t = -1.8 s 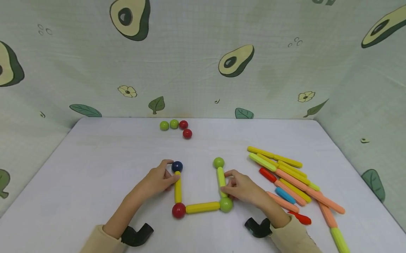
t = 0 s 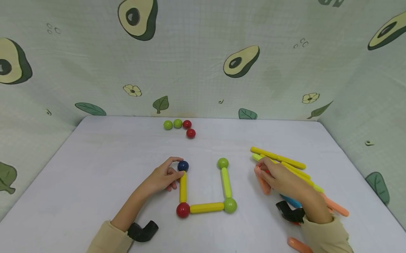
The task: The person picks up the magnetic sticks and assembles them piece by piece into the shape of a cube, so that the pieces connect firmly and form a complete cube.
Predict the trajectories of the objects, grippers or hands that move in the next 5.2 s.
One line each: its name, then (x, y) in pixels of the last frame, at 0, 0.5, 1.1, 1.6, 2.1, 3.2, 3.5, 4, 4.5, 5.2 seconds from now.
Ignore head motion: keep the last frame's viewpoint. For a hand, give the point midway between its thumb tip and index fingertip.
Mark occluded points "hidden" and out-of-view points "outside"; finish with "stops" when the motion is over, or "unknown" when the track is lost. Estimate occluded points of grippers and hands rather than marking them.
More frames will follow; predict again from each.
peach magnetic stick: (262, 181) (247, 172) (210, 154) (203, 160) (203, 161) (204, 164) stops
short red magnetic stick: (305, 221) (305, 221) (305, 221) (305, 221) (305, 221) (305, 221) (305, 221) (301, 219) (304, 222) (244, 191)
right hand: (258, 174) (245, 172) (208, 155) (204, 163) (205, 164) (215, 162) (261, 176) (306, 231) (308, 230) (250, 200)

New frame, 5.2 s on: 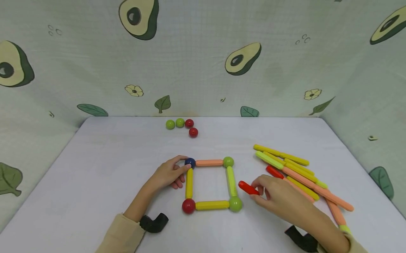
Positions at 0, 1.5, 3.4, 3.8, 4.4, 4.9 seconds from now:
short red magnetic stick: (249, 188) (198, 170) stops
peach magnetic stick: (309, 240) (309, 240) (310, 244) (295, 226) (238, 190) (216, 185)
right hand: (254, 197) (203, 177) (314, 252) (301, 237) (244, 199) (222, 192)

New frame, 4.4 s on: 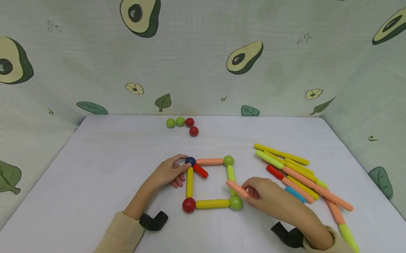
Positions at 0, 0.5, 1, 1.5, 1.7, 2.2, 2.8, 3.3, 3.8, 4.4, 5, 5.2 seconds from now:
magnetic stick and ball frame: (213, 204) (213, 204) (212, 204) (213, 205) (215, 205) (217, 201) (221, 189) stops
peach magnetic stick: (210, 162) (210, 162) (210, 162) (211, 162) (211, 162) (214, 160) (219, 151) stops
short red magnetic stick: (200, 171) (200, 171) (200, 171) (200, 172) (201, 172) (204, 169) (209, 159) stops
peach magnetic stick: (239, 190) (217, 184) (217, 182) (217, 184) (217, 185) (220, 182) (224, 172) (227, 175) stops
lime green magnetic stick: (270, 160) (270, 160) (270, 160) (270, 160) (270, 160) (270, 160) (270, 160) (268, 159) (267, 158) (269, 153) (263, 152) (258, 156)
left hand: (191, 165) (191, 165) (192, 164) (191, 165) (192, 165) (192, 164) (198, 179) stops
right hand: (245, 198) (223, 192) (222, 191) (220, 194) (222, 194) (224, 190) (229, 178) (247, 161) (274, 164) (276, 162) (264, 162) (258, 165)

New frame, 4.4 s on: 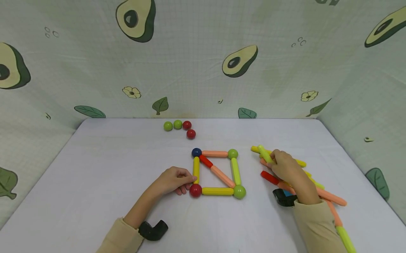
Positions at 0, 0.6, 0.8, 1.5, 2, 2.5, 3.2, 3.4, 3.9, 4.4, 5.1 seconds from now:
lime green magnetic stick: (265, 155) (258, 154) (253, 158) (242, 179) (243, 182) stops
red magnetic ball: (191, 134) (191, 134) (191, 134) (191, 134) (191, 134) (191, 134) (191, 134) (191, 134) (216, 140) (244, 162) (249, 169)
right hand: (273, 164) (261, 164) (254, 167) (244, 189) (244, 191) (245, 191) (245, 191) (245, 191) (245, 191) (244, 191) (242, 188)

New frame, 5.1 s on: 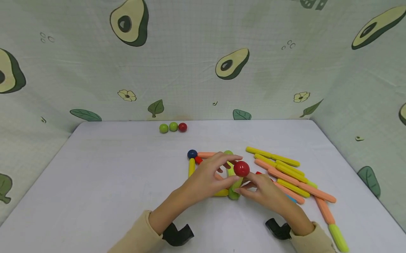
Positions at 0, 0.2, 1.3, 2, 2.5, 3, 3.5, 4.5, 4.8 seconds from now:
magnetic stick and ball frame: (218, 193) (218, 193) (207, 189) (189, 172) (188, 172) (188, 171) (188, 170) (204, 173) (205, 173)
peach magnetic stick: (207, 155) (207, 155) (218, 155) (224, 158) (224, 158) (223, 157) (223, 158) (225, 169) (225, 169)
short red magnetic stick: (199, 160) (199, 160) (206, 158) (212, 153) (212, 153) (212, 153) (212, 153) (214, 162) (214, 161)
peach magnetic stick: (219, 177) (219, 177) (216, 177) (208, 165) (206, 166) (205, 170) (204, 170) (201, 176) (201, 176)
lime green magnetic stick: (237, 183) (237, 183) (230, 187) (198, 181) (195, 179) (196, 179) (195, 179) (186, 183) (187, 183)
red magnetic ball: (241, 169) (241, 169) (233, 173) (198, 167) (194, 165) (195, 164) (196, 164) (186, 168) (187, 169)
left hand: (242, 171) (227, 176) (188, 184) (185, 157) (184, 155) (184, 155) (184, 155) (186, 156) (180, 162)
right hand: (236, 188) (236, 189) (229, 194) (198, 190) (195, 188) (205, 178) (231, 176) (226, 193) (227, 192)

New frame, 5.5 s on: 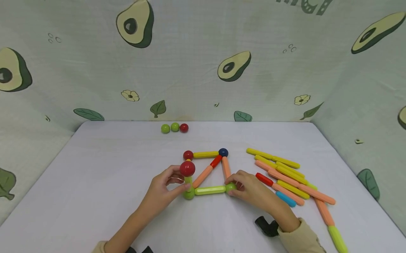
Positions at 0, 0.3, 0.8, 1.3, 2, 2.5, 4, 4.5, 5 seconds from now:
yellow magnetic stick: (292, 176) (292, 176) (292, 176) (286, 171) (291, 170) (263, 164) (212, 168) stops
left hand: (190, 180) (190, 183) (189, 183) (188, 184) (188, 184) (189, 184) (197, 174) stops
right hand: (228, 192) (228, 192) (242, 182) (282, 172) (295, 173) (264, 165) (211, 173) (226, 158) (230, 180)

